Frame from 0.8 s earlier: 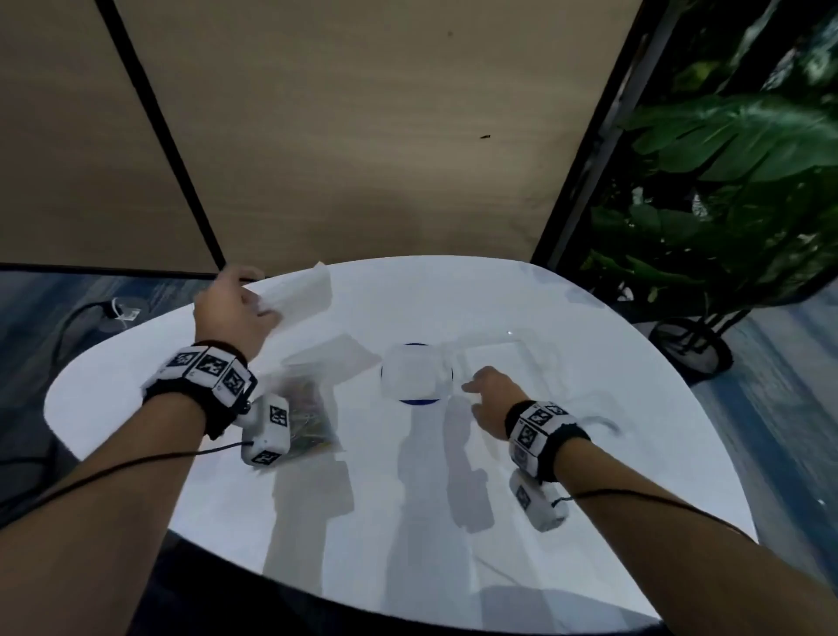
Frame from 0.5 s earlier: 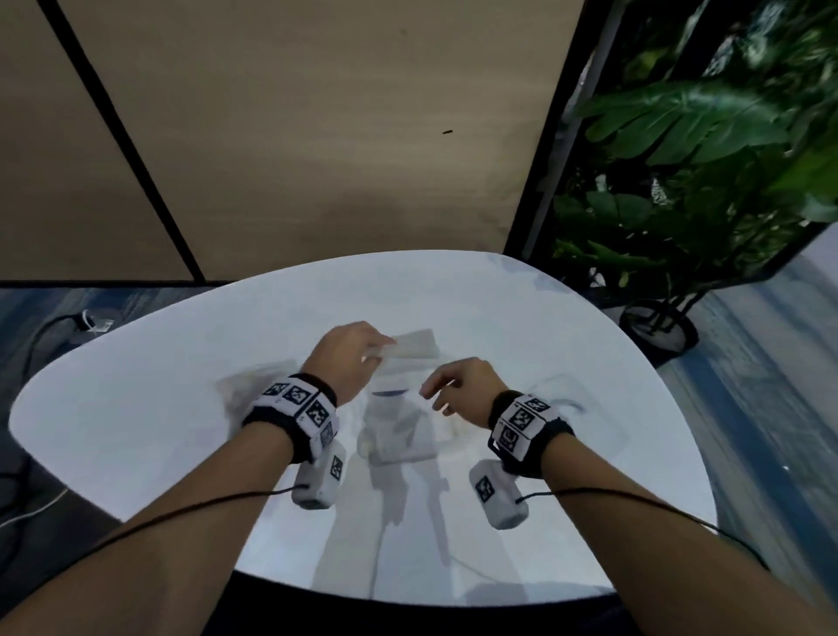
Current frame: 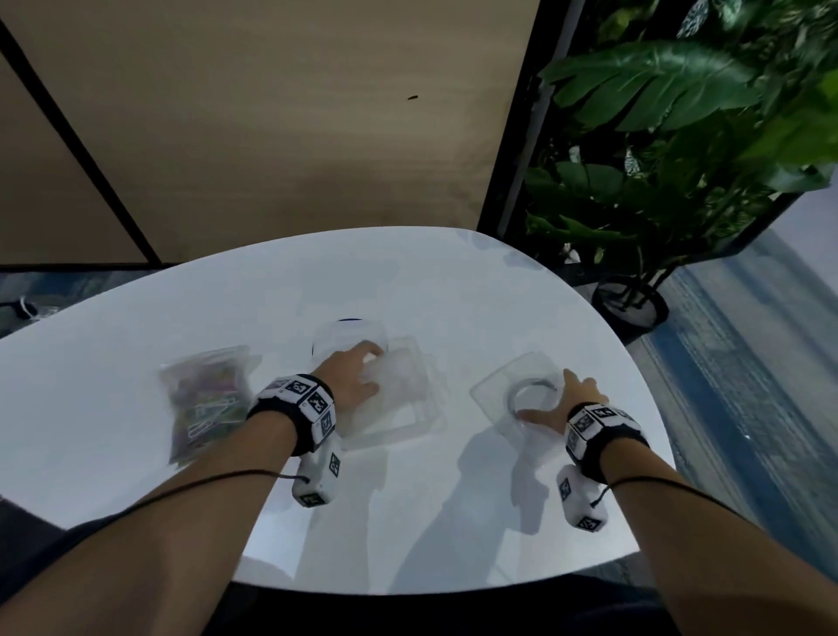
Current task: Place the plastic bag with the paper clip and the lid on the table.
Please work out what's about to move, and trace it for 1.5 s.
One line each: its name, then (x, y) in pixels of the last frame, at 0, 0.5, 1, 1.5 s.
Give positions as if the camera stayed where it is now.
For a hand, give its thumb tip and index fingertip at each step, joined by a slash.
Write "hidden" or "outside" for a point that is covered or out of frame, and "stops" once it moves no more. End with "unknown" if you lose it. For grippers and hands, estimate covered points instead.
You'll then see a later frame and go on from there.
clear plastic lid with handle: (526, 397) (477, 295) (368, 376) (376, 383)
left hand: (375, 384)/(381, 354) (331, 351)/(346, 328) (332, 386)/(311, 371) (332, 398)/(322, 386)
right hand: (516, 416)/(565, 379) (526, 292)/(523, 286) (417, 363)/(417, 363) (423, 384)/(432, 375)

